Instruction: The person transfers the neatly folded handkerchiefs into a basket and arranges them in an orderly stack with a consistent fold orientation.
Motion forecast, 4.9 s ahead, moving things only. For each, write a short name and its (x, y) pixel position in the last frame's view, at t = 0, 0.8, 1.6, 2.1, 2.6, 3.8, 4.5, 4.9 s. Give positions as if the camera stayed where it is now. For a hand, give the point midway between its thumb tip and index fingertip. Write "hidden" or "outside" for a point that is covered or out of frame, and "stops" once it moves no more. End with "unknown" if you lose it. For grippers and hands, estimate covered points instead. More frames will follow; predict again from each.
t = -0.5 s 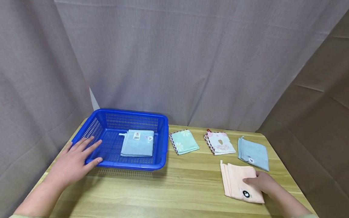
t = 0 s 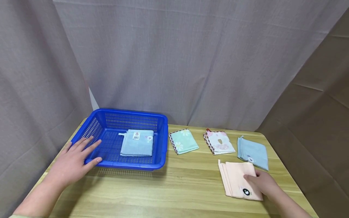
pale pink folded handkerchief with black round emblem: (241, 180) (240, 177) (240, 176) (239, 175) (237, 174) (233, 170) (227, 168) (222, 165)
right hand: (251, 172) (252, 166) (254, 163) (252, 164) (249, 166) (247, 159) (242, 157) (237, 153)

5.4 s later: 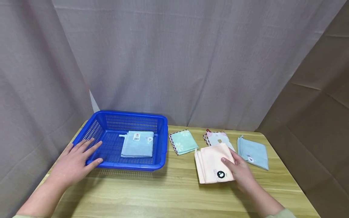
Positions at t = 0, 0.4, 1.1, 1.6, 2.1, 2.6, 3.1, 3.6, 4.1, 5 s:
pale pink folded handkerchief with black round emblem: (215, 164) (210, 163) (206, 159) (202, 156) (199, 153) (194, 149) (189, 146) (184, 144) (178, 142) (169, 140)
right hand: (229, 151) (224, 150) (220, 147) (217, 144) (214, 141) (210, 138) (206, 135) (201, 133) (195, 132) (186, 129)

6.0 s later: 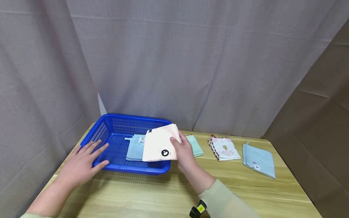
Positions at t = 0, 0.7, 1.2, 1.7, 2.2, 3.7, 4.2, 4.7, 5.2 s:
pale pink folded handkerchief with black round emblem: (161, 144) (155, 143) (150, 140) (146, 137) (143, 137) (139, 140) stops
right hand: (179, 132) (172, 131) (168, 128) (163, 125) (161, 125) (154, 127) (152, 128) (152, 128) (153, 132)

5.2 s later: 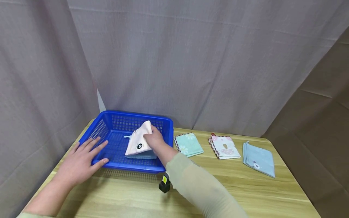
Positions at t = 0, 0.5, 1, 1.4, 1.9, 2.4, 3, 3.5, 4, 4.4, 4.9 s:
right hand: (153, 130) (157, 134) (162, 133) (157, 135) (156, 134) (151, 132) (144, 135) (143, 137) unknown

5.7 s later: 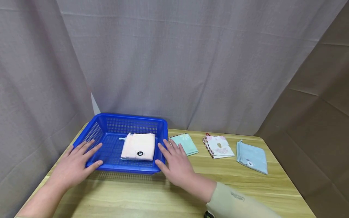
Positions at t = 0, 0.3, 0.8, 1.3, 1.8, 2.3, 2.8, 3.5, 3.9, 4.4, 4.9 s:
right hand: (163, 151) (169, 154) (178, 159) (185, 162) (188, 160) (191, 156) (192, 151) (192, 144) (194, 142) stops

